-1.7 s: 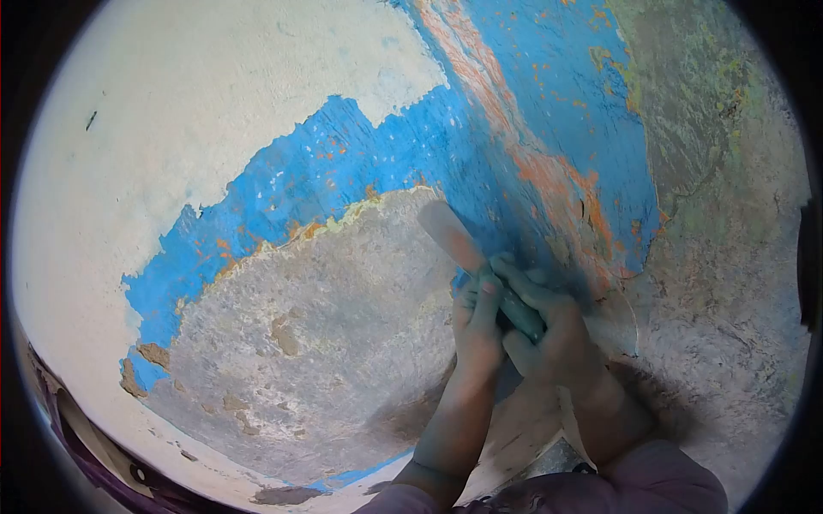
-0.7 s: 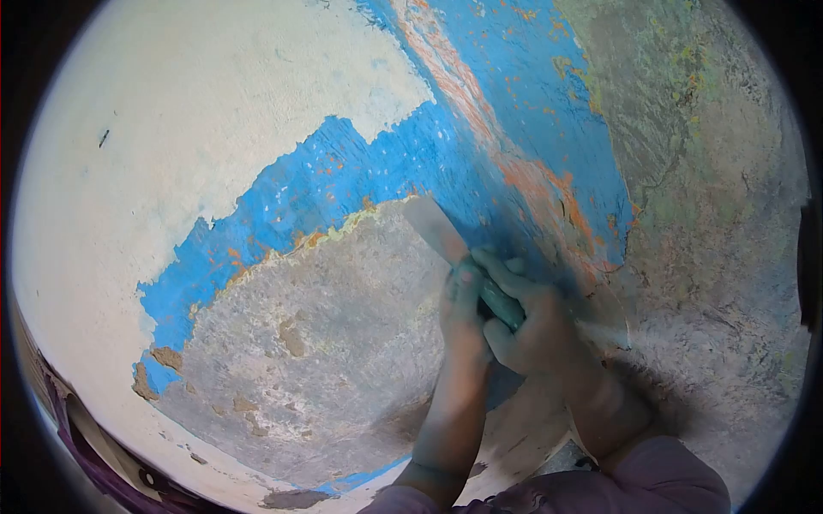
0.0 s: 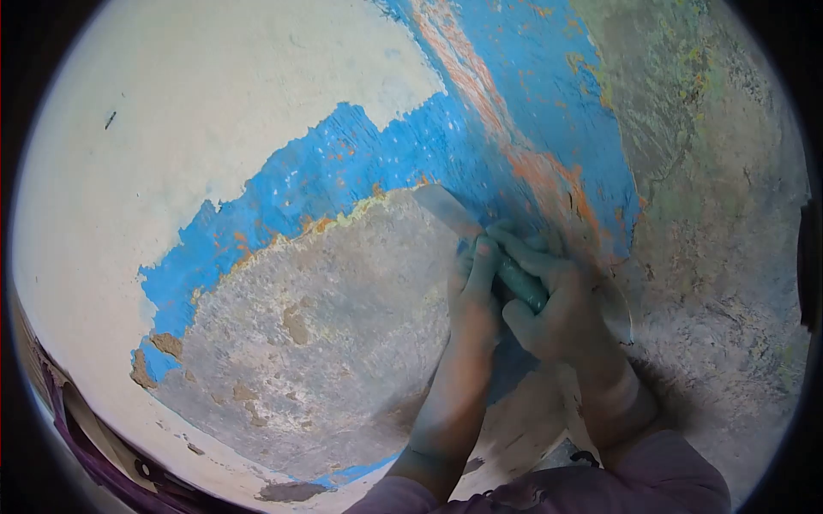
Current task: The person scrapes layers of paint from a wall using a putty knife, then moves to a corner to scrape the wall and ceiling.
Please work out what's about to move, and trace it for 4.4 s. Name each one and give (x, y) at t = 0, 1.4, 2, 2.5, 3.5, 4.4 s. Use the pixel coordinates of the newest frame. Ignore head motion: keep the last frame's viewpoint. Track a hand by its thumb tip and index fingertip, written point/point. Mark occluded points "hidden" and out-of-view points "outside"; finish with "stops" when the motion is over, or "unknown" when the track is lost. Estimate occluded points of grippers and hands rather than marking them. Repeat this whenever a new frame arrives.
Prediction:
putty knife with green handle: (484, 243) (485, 252) (476, 267) (472, 242) (465, 235) (462, 219)
left hand: (479, 243)/(504, 228) (482, 257)/(507, 241) (483, 264)/(506, 253) (482, 237)/(492, 252) (487, 223)/(479, 241) (479, 208)/(474, 229)
right hand: (515, 297)/(500, 233) (513, 307)/(497, 249) (526, 291)/(490, 308) (495, 294)/(497, 272) (493, 288)/(498, 287) (494, 276)/(496, 273)

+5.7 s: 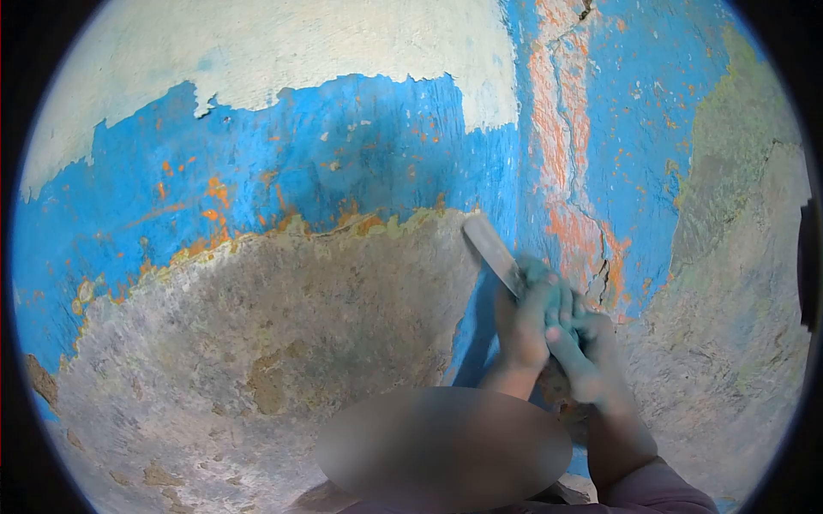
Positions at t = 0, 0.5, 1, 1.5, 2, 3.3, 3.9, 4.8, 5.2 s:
putty knife with green handle: (517, 279) (523, 280) (521, 279) (521, 276) (514, 283) (508, 293) (495, 412) (435, 480) (427, 502)
left hand: (550, 272)/(544, 287) (559, 277)/(549, 293) (556, 274)/(545, 283) (556, 273)/(545, 277) (549, 277)/(537, 284) (537, 269)/(535, 293) (505, 406)/(508, 410) (438, 490)/(442, 485) (421, 509)/outside
right hand: (548, 338)/(544, 334) (558, 334)/(549, 339) (552, 332)/(544, 330) (547, 332)/(543, 333) (547, 330)/(542, 332) (540, 345)/(537, 346) (502, 438)/(494, 440) (459, 469)/(442, 463) (431, 473)/(424, 479)

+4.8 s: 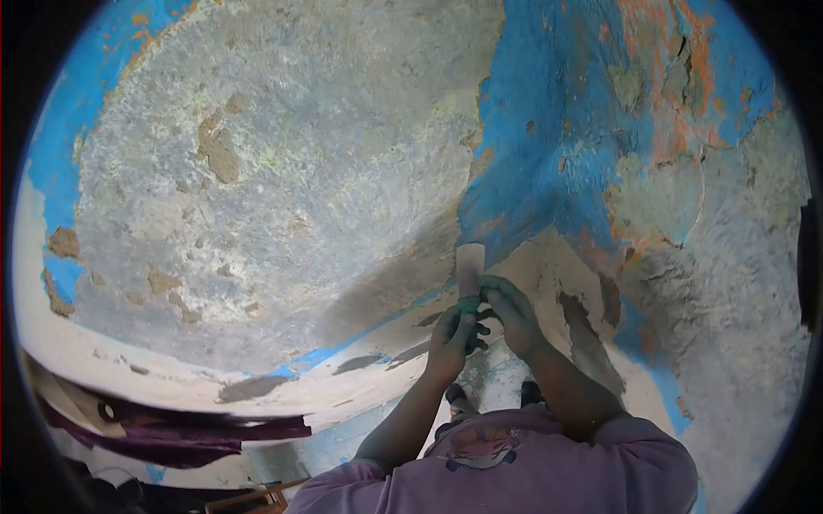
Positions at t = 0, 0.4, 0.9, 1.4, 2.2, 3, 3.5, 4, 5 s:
putty knife with green handle: (468, 301) (457, 326) (465, 307) (468, 313) (473, 325) (490, 318) (484, 306) (483, 310) (485, 328)
left hand: (467, 313)/(477, 310) (451, 334)/(463, 350) (466, 332)/(473, 343) (472, 337)/(478, 342) (448, 315)/(484, 334) (474, 322)/(489, 309) (471, 319)/(497, 307) (470, 317)/(506, 314) (471, 328)/(495, 314)
right hand: (495, 293)/(480, 282) (465, 291)/(458, 298) (466, 271)/(463, 288) (472, 283)/(462, 298) (478, 316)/(468, 317) (478, 296)/(476, 318) (468, 287)/(473, 306) (468, 292)/(472, 312) (469, 308)/(475, 325)

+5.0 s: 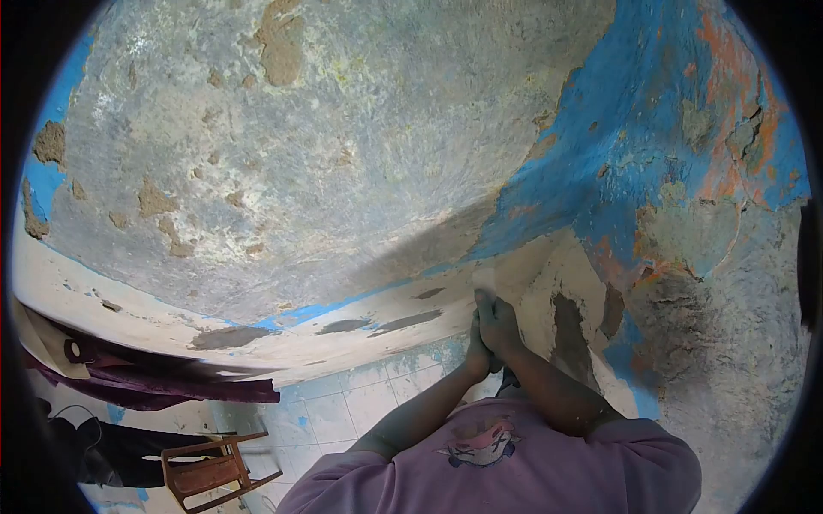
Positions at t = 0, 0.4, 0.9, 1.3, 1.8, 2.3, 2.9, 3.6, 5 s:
putty knife with green handle: (486, 314) (485, 310) (479, 318) (464, 297) (462, 304) (463, 317) (457, 312) (458, 298) (457, 303)
left hand: (471, 311)/(495, 301) (473, 312)/(502, 316) (470, 319)/(495, 327) (450, 299)/(481, 305) (454, 303)/(484, 314) (452, 313)/(481, 314) (453, 312)/(482, 321) (457, 302)/(484, 306) (442, 310)/(471, 307)
right hand: (478, 290)/(478, 309) (478, 290)/(477, 309) (475, 302)/(473, 322) (454, 278)/(453, 296) (450, 286)/(453, 305) (450, 298)/(454, 314) (444, 291)/(449, 308) stops

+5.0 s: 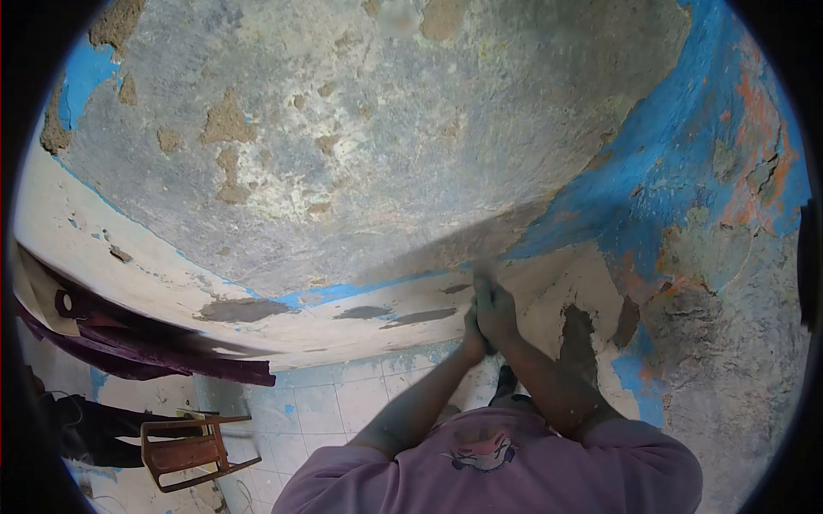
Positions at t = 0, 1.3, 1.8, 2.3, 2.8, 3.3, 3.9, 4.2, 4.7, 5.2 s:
putty knife with green handle: (485, 301) (486, 307) (485, 303) (487, 299) (484, 316) (484, 329) (497, 316) (493, 303) (490, 309) (490, 312)
left hand: (467, 307)/(494, 306) (470, 307)/(500, 316) (468, 302)/(496, 310) (472, 301)/(499, 311) (472, 318)/(502, 330) (457, 324)/(497, 329) (502, 305)/(516, 307) (493, 285)/(508, 308) (491, 294)/(503, 314) (493, 297)/(499, 319)
right hand: (478, 281)/(476, 300) (481, 290)/(477, 309) (480, 282)/(477, 303) (480, 279)/(475, 300) (480, 298)/(477, 316) (479, 347)/(478, 332) (507, 318)/(491, 327) (502, 307)/(486, 304) (500, 311)/(480, 321) (503, 312)/(485, 321)

